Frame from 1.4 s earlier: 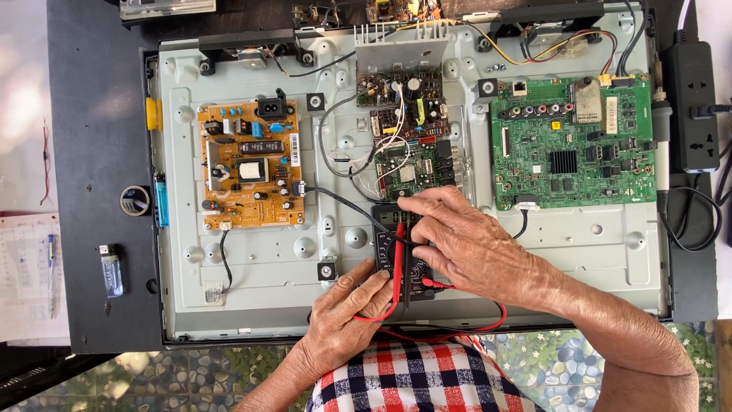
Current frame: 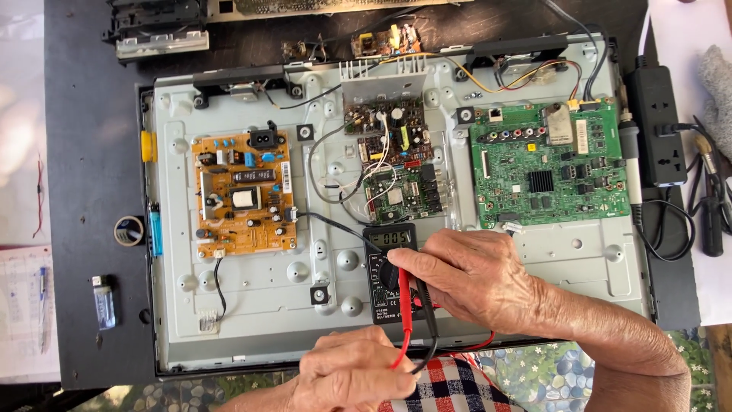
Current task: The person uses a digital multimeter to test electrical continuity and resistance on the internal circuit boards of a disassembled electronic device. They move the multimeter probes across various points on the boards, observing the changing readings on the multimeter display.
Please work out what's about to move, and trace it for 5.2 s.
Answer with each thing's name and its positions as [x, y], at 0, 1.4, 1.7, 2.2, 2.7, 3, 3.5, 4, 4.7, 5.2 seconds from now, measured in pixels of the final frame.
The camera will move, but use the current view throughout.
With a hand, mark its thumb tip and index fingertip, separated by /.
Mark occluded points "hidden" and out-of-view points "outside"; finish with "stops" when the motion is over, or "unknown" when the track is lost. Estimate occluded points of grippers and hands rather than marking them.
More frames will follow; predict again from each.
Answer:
red multimeter probe: [405, 298] [352, 290] [233, 260] [216, 182] [326, 137] [351, 154] [318, 132] [326, 135] [245, 96] [245, 105]
black multimeter probe: [424, 298] [466, 233] [544, 174] [576, 118] [487, 128] [477, 133] [475, 141] [488, 134] [545, 81] [578, 81]
left hand: outside/[413, 375] [362, 286]/[366, 275] [259, 250]/[238, 243] [210, 185]/[220, 159] [337, 138]/[339, 124] [354, 152]/[360, 139] [323, 131]/[322, 121] [328, 136]/[327, 128] [231, 107]/[229, 96] [233, 103]/[234, 101]
right hand: [427, 260]/[397, 254] [453, 228]/[443, 222] [523, 157]/[492, 148] [575, 116]/[576, 104] [477, 132]/[484, 125] [476, 134]/[470, 129] [472, 139]/[469, 135] [484, 129]/[482, 125] [556, 98]/[550, 73] [611, 88]/[584, 73]

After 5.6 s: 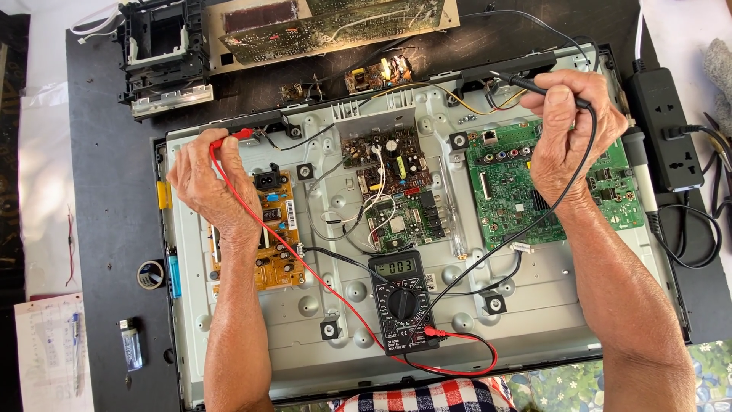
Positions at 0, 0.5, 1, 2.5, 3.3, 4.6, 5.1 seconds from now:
red multimeter probe: [233, 137] [240, 138] [243, 138] [247, 138] [253, 136] [260, 139] [263, 132]
black multimeter probe: [541, 90] [559, 88] [528, 83] [523, 87] [530, 86] stops
left hand: [225, 135]/[226, 135] [235, 133]/[237, 132] [240, 138]/[243, 135] [246, 138]/[247, 136] [254, 137]/[254, 134] [263, 134]/[262, 131] [266, 133]/[263, 128]
right hand: [565, 85]/[542, 83] [583, 81]/[560, 78] [542, 77]/[534, 74] [536, 79]/[527, 83] [533, 84]/[532, 76] [540, 79]/[532, 77] [545, 78]/[537, 78]

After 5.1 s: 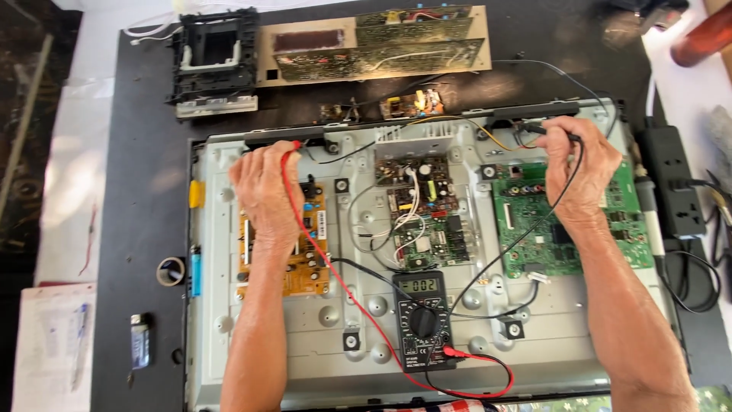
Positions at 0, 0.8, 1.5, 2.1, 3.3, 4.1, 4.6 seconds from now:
left hand: [296, 150]/[292, 145] [292, 155]/[287, 150] [284, 152]/[283, 149] [280, 151]/[284, 152] [275, 155]/[276, 153] [283, 158]/[278, 153] [286, 155]/[284, 154]

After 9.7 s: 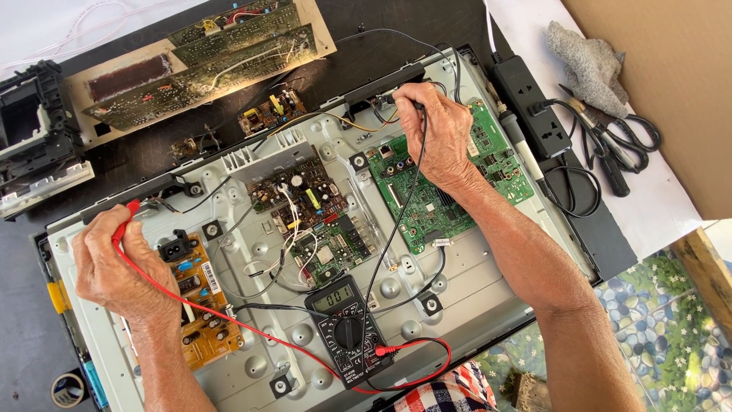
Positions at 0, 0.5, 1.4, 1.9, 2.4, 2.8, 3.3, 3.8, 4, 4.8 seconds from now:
red multimeter probe: [128, 213] [128, 212] [125, 212] [133, 209] [144, 203] [134, 210] [133, 211] [123, 218] [134, 207] [135, 217]
left hand: [130, 220]/[124, 210] [125, 219]/[123, 211] [122, 211]/[122, 209] [131, 208]/[129, 207] [144, 203]/[143, 199] [123, 213]/[132, 204] [128, 209]/[134, 203] [119, 216]/[124, 212] [125, 203]/[133, 200] [130, 210]/[136, 209]

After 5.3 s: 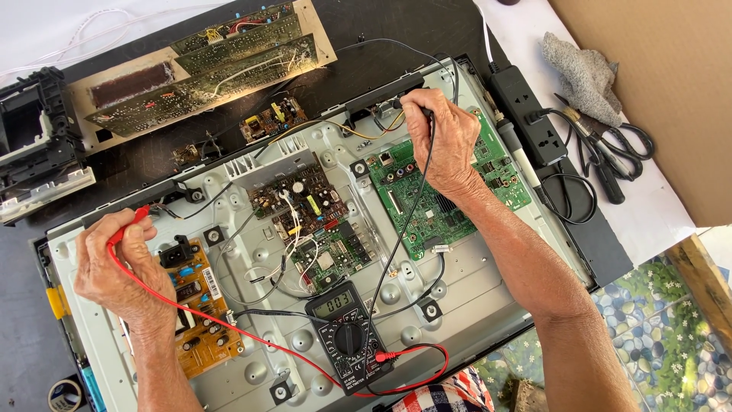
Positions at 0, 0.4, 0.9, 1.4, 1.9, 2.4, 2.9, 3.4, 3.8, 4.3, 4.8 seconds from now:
black multimeter probe: [408, 106] [404, 108] [405, 107] [410, 103] [408, 104] [407, 107] [395, 113] stops
right hand: [411, 100]/[406, 102] [408, 104]/[403, 105] [406, 105]/[399, 103] [411, 96]/[409, 99] [409, 101]/[405, 98] [409, 103]/[406, 100] [395, 112]/[393, 111] [397, 115]/[392, 111] [402, 112]/[396, 111] [399, 114]/[395, 114] [398, 117]/[395, 113]

